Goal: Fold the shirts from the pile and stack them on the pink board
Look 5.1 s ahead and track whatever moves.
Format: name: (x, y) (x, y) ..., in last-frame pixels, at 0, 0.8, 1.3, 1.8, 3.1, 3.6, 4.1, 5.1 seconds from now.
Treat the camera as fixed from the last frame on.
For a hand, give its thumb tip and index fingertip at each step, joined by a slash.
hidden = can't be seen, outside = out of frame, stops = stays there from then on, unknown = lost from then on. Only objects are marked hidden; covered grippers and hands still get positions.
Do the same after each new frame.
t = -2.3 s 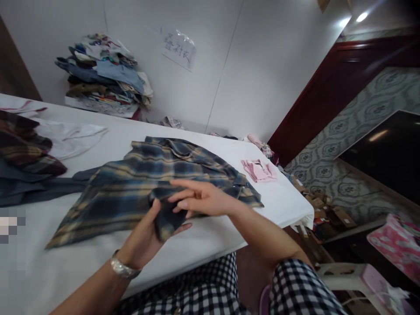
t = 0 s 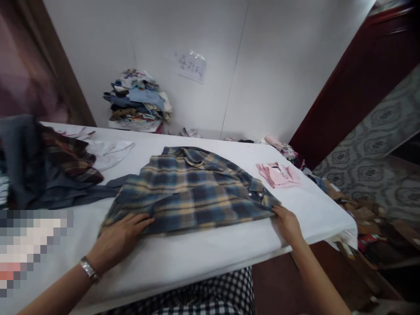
blue and tan plaid shirt: (189, 194) (197, 199) (190, 201) (186, 202) (212, 201) (202, 197) (178, 203) (186, 195)
left hand: (134, 230)/(152, 219) (170, 189)/(167, 180) (166, 188)/(161, 179) (166, 189)/(161, 181) (171, 180)/(176, 166) (168, 161)/(166, 156) (147, 167)/(154, 166) (160, 154)/(161, 152)
right hand: (279, 215)/(271, 209) (221, 212)/(219, 201) (204, 159)/(200, 160) (185, 153)/(189, 146) (259, 175)/(254, 164) (266, 151)/(264, 147) (273, 156)/(278, 156) (238, 120)/(243, 118)

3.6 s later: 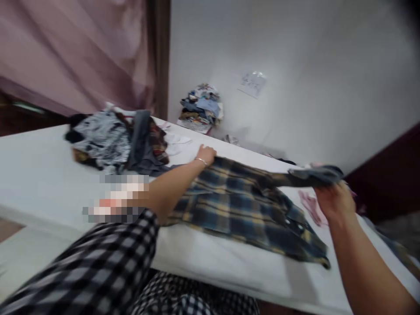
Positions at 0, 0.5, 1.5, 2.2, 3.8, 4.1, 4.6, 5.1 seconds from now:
blue and tan plaid shirt: (241, 203) (223, 200) (225, 195) (224, 197) (225, 209) (226, 208) (234, 214) (230, 213)
left hand: (218, 160)/(217, 155) (204, 160)/(207, 161) (212, 153)/(212, 151) (199, 163)/(205, 162) (205, 191)/(205, 190) (196, 175)/(201, 176) (190, 181)/(190, 182) (190, 166)/(188, 166)
right hand: (329, 180)/(327, 175) (344, 189)/(350, 191) (296, 139)/(303, 138) (313, 198)/(324, 199) (289, 204)/(295, 197) (301, 207)/(306, 199) (291, 224)/(301, 213) (294, 227)/(306, 217)

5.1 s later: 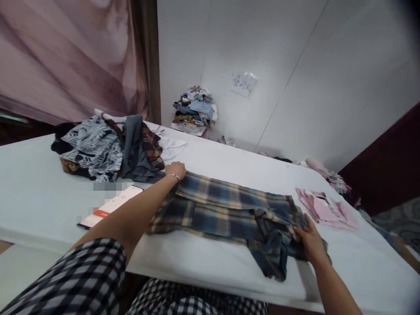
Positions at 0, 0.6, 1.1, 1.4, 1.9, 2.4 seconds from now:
blue and tan plaid shirt: (230, 215) (222, 209) (213, 207) (218, 205) (219, 202) (223, 208)
left hand: (187, 170)/(184, 170) (207, 192)/(207, 186) (264, 258)/(266, 265) (266, 234)/(265, 240) (203, 154)/(206, 158) (203, 176)/(201, 172)
right hand: (292, 225)/(303, 215) (293, 225)/(303, 213) (296, 212)/(296, 202) (299, 211)/(288, 198) (294, 210)/(288, 208) (290, 193)/(288, 194)

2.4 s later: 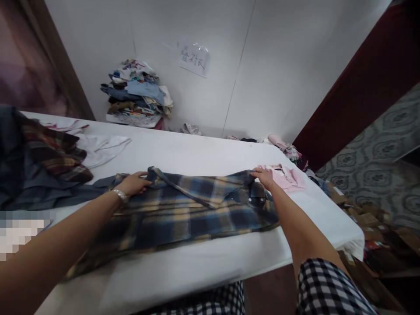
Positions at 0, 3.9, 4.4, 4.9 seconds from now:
blue and tan plaid shirt: (184, 208) (170, 209) (175, 209) (176, 210)
right hand: (251, 174)/(250, 175) (250, 173)/(248, 170) (230, 186)/(224, 184) (237, 192)/(230, 189)

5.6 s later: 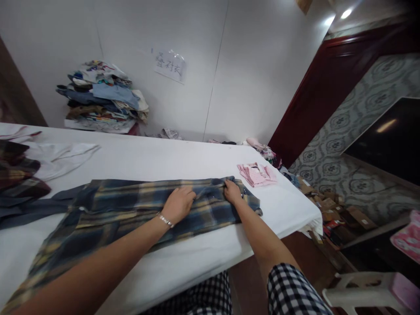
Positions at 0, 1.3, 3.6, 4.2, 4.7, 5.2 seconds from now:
blue and tan plaid shirt: (151, 210) (154, 210) (160, 210) (174, 216) (181, 214) (178, 214)
left hand: (192, 199)/(193, 202) (194, 212)/(197, 201) unknown
right hand: (227, 187)/(223, 181) (244, 179)/(246, 178) (208, 210)/(208, 199) (205, 205)/(201, 202) (207, 205)/(203, 203) (211, 207)/(203, 204)

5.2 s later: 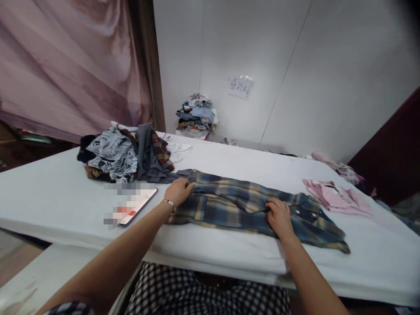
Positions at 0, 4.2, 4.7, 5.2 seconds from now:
blue and tan plaid shirt: (243, 206) (231, 200) (236, 202) (259, 202)
right hand: (272, 211)/(264, 206) (247, 201)/(244, 192) (249, 199)/(245, 192) (270, 192)/(267, 185)

